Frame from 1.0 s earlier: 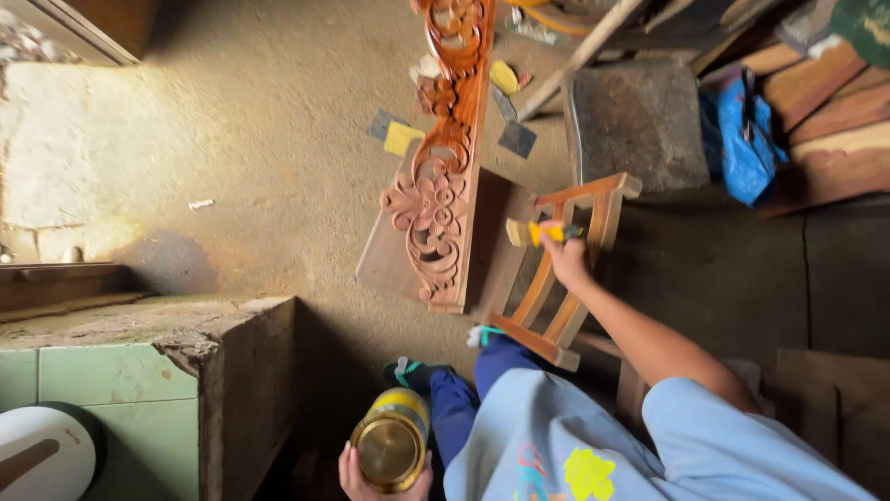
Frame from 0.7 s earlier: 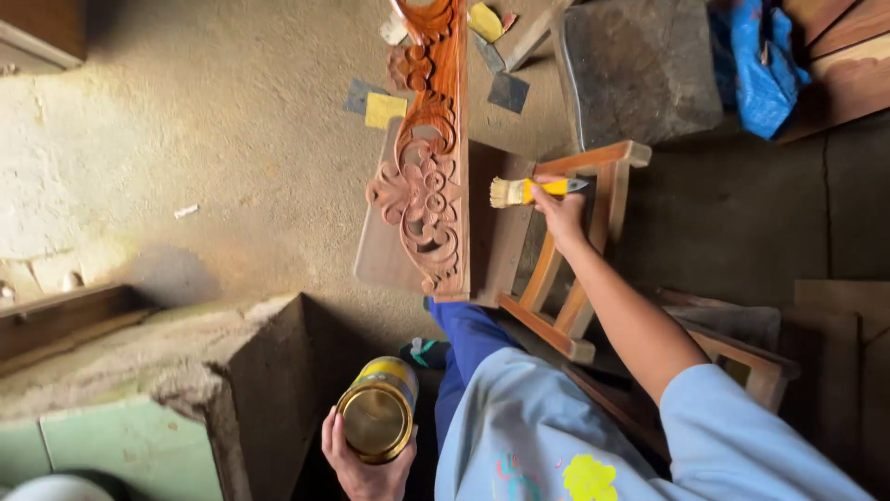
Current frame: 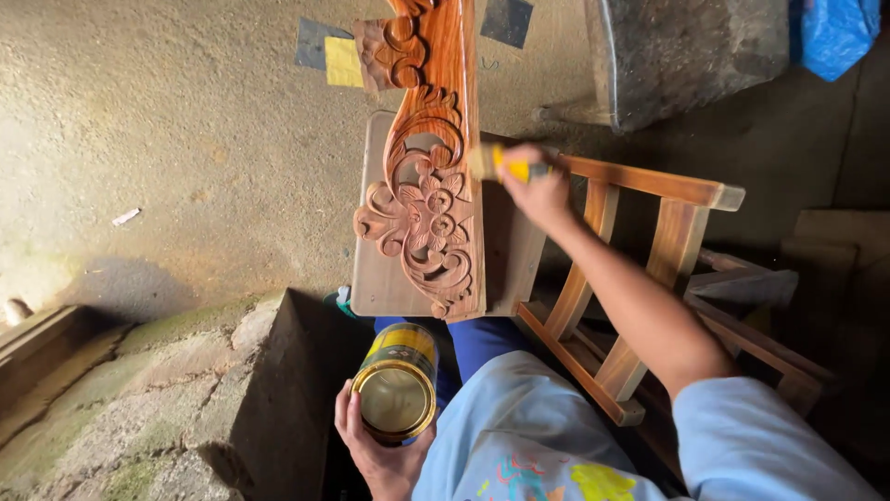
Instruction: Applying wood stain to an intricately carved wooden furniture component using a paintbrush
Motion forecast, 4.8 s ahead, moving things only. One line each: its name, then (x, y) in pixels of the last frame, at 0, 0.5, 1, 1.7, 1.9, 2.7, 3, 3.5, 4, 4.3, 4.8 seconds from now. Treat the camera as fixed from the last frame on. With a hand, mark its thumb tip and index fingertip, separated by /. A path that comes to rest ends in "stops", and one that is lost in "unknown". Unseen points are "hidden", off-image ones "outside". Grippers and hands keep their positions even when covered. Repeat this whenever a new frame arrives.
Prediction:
yellow-handled paintbrush: (509, 166) (519, 71) (499, 254) (496, 258) (499, 304) (493, 342) (467, 347) (487, 335) (448, 351) (470, 340) (440, 335)
open yellow can of wood stain: (395, 385) (391, 381) (373, 381) (367, 396) (372, 391) (379, 394) (389, 396) (390, 393) (384, 396) (377, 396) (377, 401)
left hand: (428, 410)/(354, 394) (424, 405)/(348, 394) (403, 405)/(331, 389) (395, 423)/(329, 405) (397, 417)/(335, 396) (399, 420)/(347, 396) (408, 424)/(360, 396) (407, 422)/(360, 391) (403, 429)/(357, 394) (396, 427)/(349, 395) (397, 425)/(350, 401)
right hand: (500, 164)/(509, 160) (513, 67)/(525, 57) (494, 255)/(501, 250) (490, 263)/(493, 258) (492, 305)/(495, 300) (489, 349)/(492, 349) (463, 355)/(470, 351) (486, 338)/(493, 337) (441, 357)/(449, 352) (468, 343)/(474, 342) (447, 344)/(441, 337)

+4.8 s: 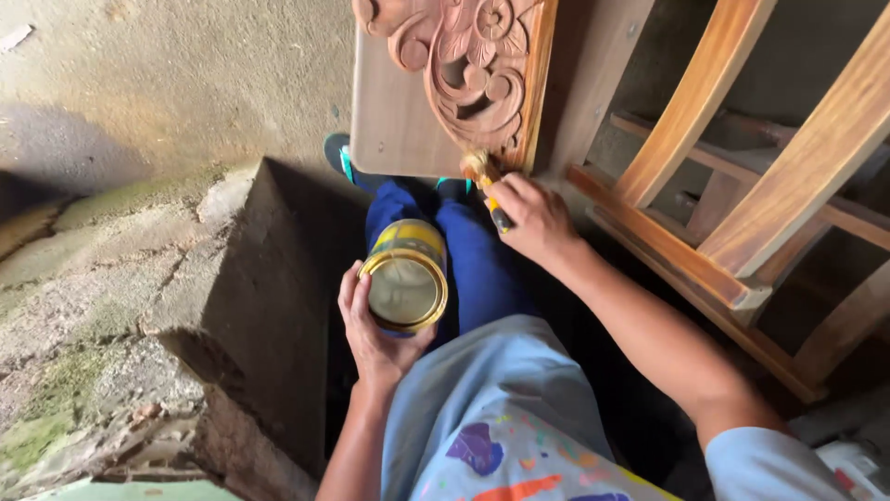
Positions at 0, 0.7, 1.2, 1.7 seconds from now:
yellow-handled paintbrush: (488, 191) (520, 218) (539, 194) (581, 171)
open yellow can of wood stain: (405, 277) (446, 300) (481, 299) (478, 308)
left hand: (432, 309)/(366, 275) (474, 324)/(410, 301) (504, 323)/(448, 300) (502, 330)/(446, 311)
right hand: (496, 205)/(491, 193) (509, 222)/(518, 213) (535, 197)/(544, 192) (574, 179)/(592, 173)

